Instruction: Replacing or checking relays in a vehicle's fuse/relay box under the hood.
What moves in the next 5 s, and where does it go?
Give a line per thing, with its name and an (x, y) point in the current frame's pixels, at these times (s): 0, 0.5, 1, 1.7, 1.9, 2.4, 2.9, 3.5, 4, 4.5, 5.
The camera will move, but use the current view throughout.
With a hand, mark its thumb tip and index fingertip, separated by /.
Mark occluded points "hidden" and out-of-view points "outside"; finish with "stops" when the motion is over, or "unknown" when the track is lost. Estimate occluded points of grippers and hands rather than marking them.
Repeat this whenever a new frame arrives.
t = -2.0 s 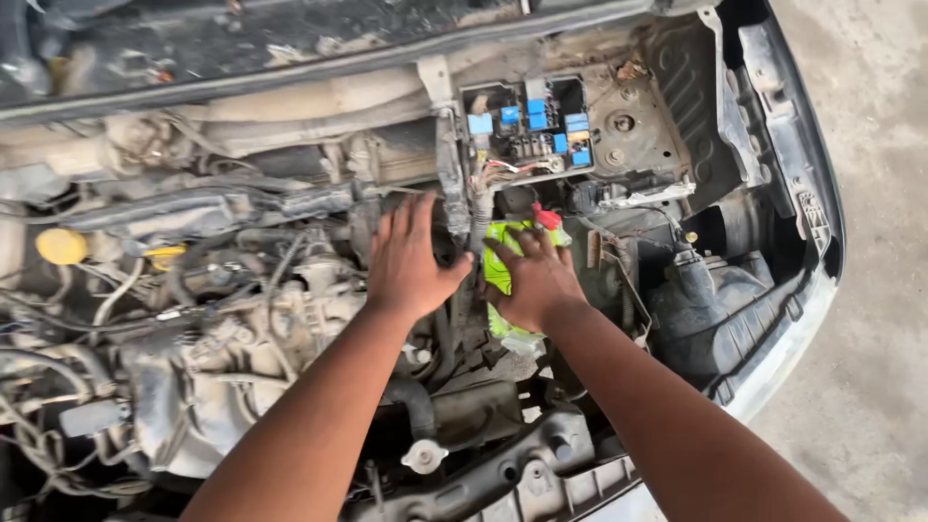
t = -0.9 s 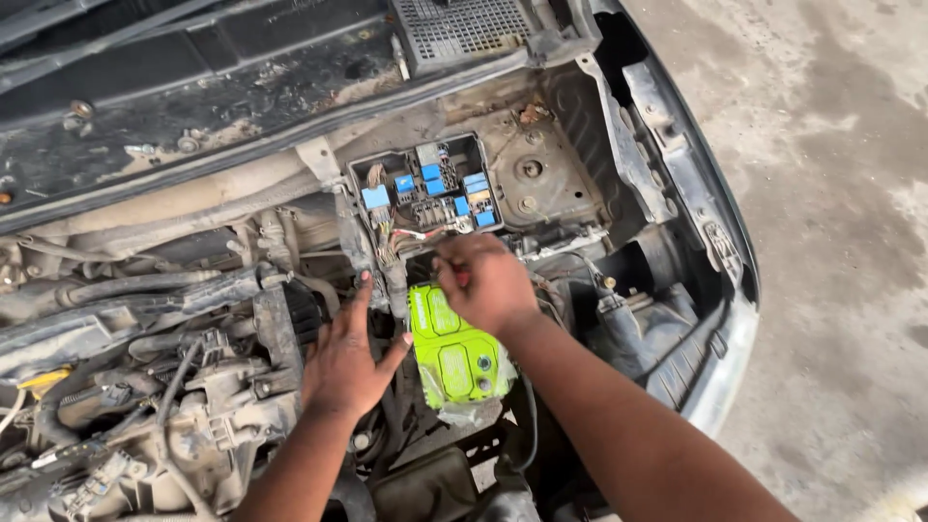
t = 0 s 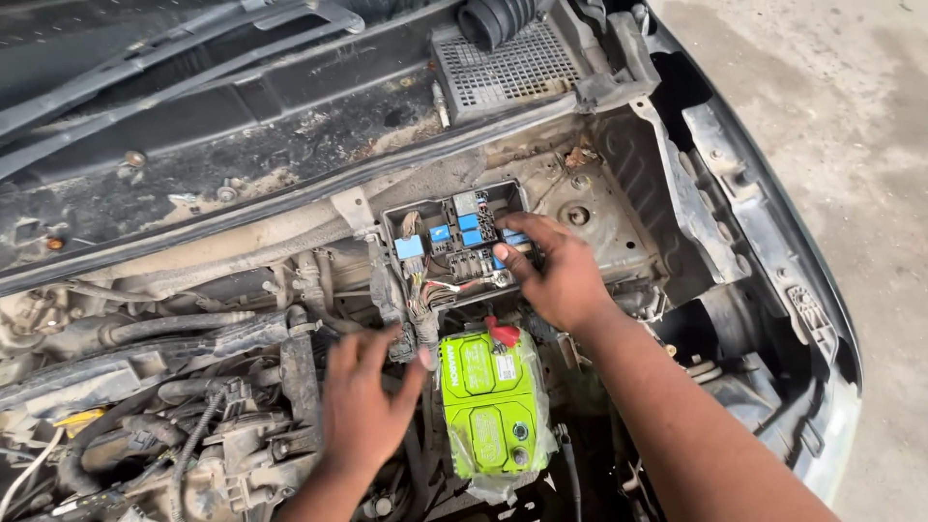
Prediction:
small blue relay: (439, 233) (439, 233) (439, 233) (433, 240) (431, 242) (426, 247) hidden hidden hidden hidden (420, 236)
left hand: (426, 363)/(394, 331) (431, 276)/(373, 231) (426, 278)/(371, 235) (422, 278)/(368, 237) (418, 286)/(369, 240) (423, 279)/(371, 239) (423, 277)/(369, 236) (421, 282)/(370, 240) (419, 283)/(368, 240) (423, 284)/(373, 241) (422, 284)/(377, 241)
right hand: (499, 251)/(503, 222) (494, 253)/(497, 226) (431, 247)/(424, 224) (439, 251)/(439, 238) (414, 278)/(406, 266) (445, 255)/(440, 244) (440, 247)/(439, 236) (454, 246)/(450, 241) (448, 257)/(429, 229) (440, 255)/(428, 241) (422, 244)/(418, 236)

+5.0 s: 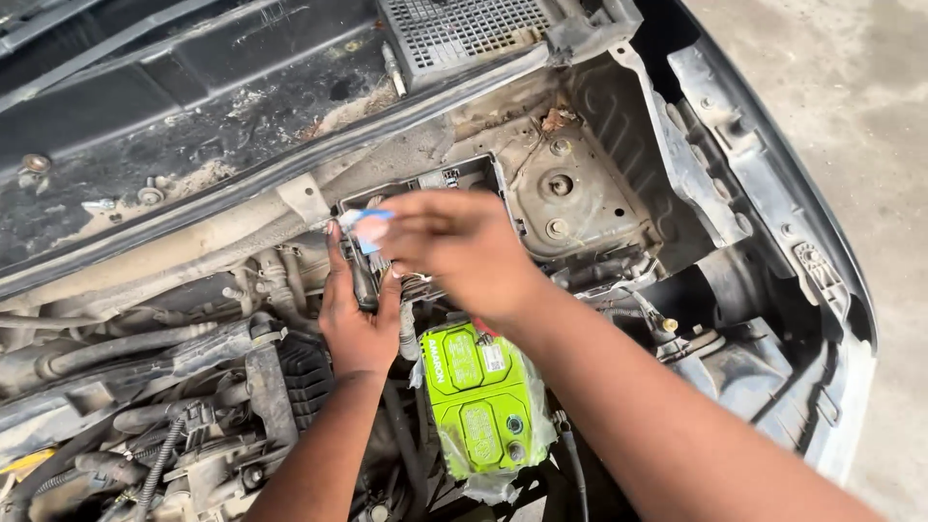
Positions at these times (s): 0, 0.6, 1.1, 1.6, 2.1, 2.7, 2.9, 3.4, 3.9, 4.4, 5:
small blue relay: (371, 229) (511, 361) (582, 483) (482, 319) (420, 217) (431, 188) (429, 196) (446, 171) (442, 188) (416, 203) (413, 225)
right hand: (379, 237)/(373, 226) (536, 372)/(479, 326) (598, 471)/(534, 433) unknown

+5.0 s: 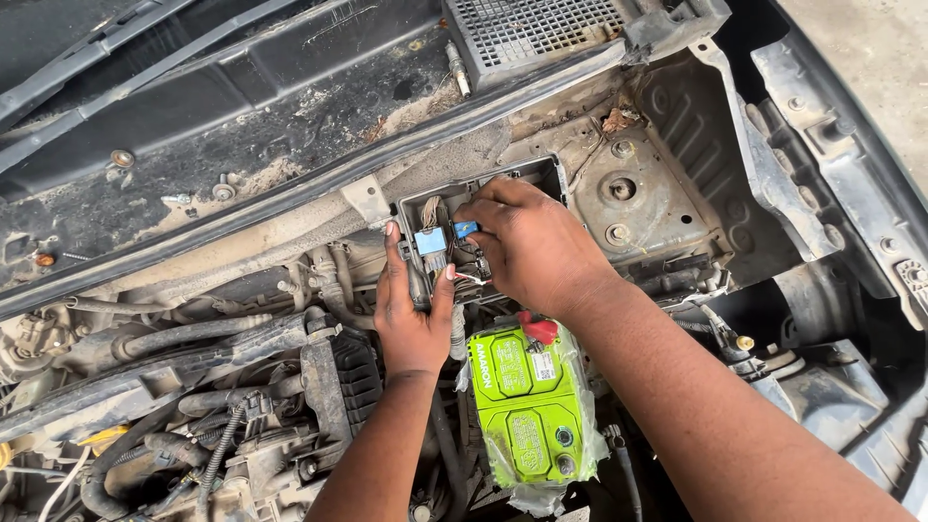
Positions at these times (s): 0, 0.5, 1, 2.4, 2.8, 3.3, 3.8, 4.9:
right hand: (484, 241)/(463, 215) (483, 242)/(455, 214) (477, 243)/(468, 226) (470, 191)/(512, 189) (469, 200)/(516, 181) (469, 196)/(516, 182) (468, 202)/(517, 191) (647, 231)/(605, 238)

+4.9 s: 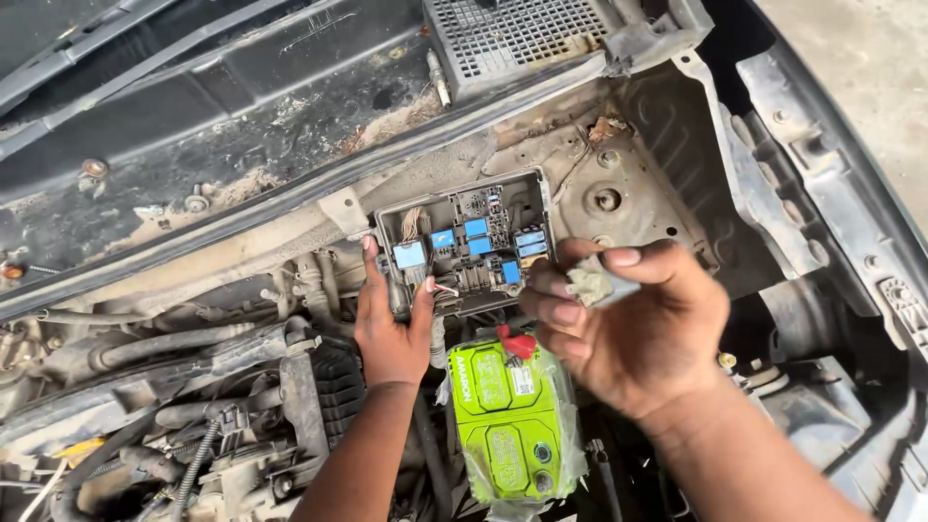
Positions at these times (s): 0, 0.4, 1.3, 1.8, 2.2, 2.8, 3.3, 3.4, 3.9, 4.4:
grey relay with white base: (600, 281) (524, 219) (499, 219) (504, 221) (496, 221) (495, 219) (480, 220) (477, 218) (488, 228) (487, 232)
left hand: (426, 283)/(363, 240) (428, 285)/(368, 242) (453, 242)/(444, 202) (442, 239)/(440, 216) (437, 243)/(440, 218) (291, 242)/(323, 242) (365, 365)/(375, 363) (365, 387)/(373, 385) (328, 310)/(334, 300) (412, 250)/(397, 211)
right hand: (621, 256)/(578, 262) (552, 198)/(518, 204) (535, 198)/(477, 211) (533, 195)/(472, 214) (526, 192)/(466, 212) (518, 188)/(471, 210) (506, 189)/(460, 209) (501, 195)/(457, 216) (512, 199)/(473, 222) (507, 201)/(472, 223)

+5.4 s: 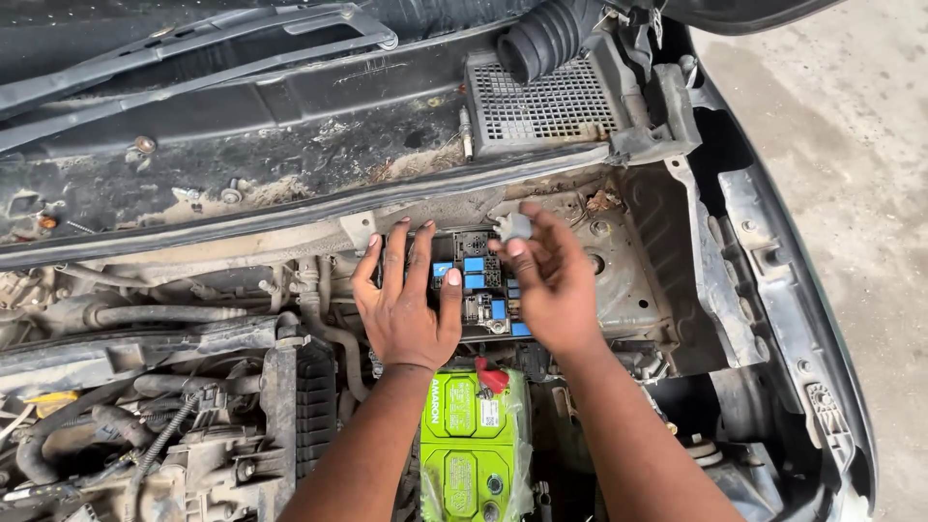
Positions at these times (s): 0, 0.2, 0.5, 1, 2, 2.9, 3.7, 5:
grey relay with white base: (513, 228) (523, 222) (514, 228) (507, 232) hidden (473, 240) (476, 239) (480, 246)
left hand: (452, 271)/(430, 228) (451, 272)/(429, 228) (451, 271)/(428, 227) (452, 272)/(429, 227) (456, 278)/(427, 225) (454, 272)/(427, 222) (457, 274)/(431, 222) (490, 303)/(430, 223)
right hand: (506, 248)/(515, 212) (529, 237)/(525, 203) (525, 239)/(520, 203) (512, 251)/(510, 212) (466, 258)/(468, 225) (466, 234)/(476, 216) (481, 242)/(482, 223) (465, 267)/(494, 272)

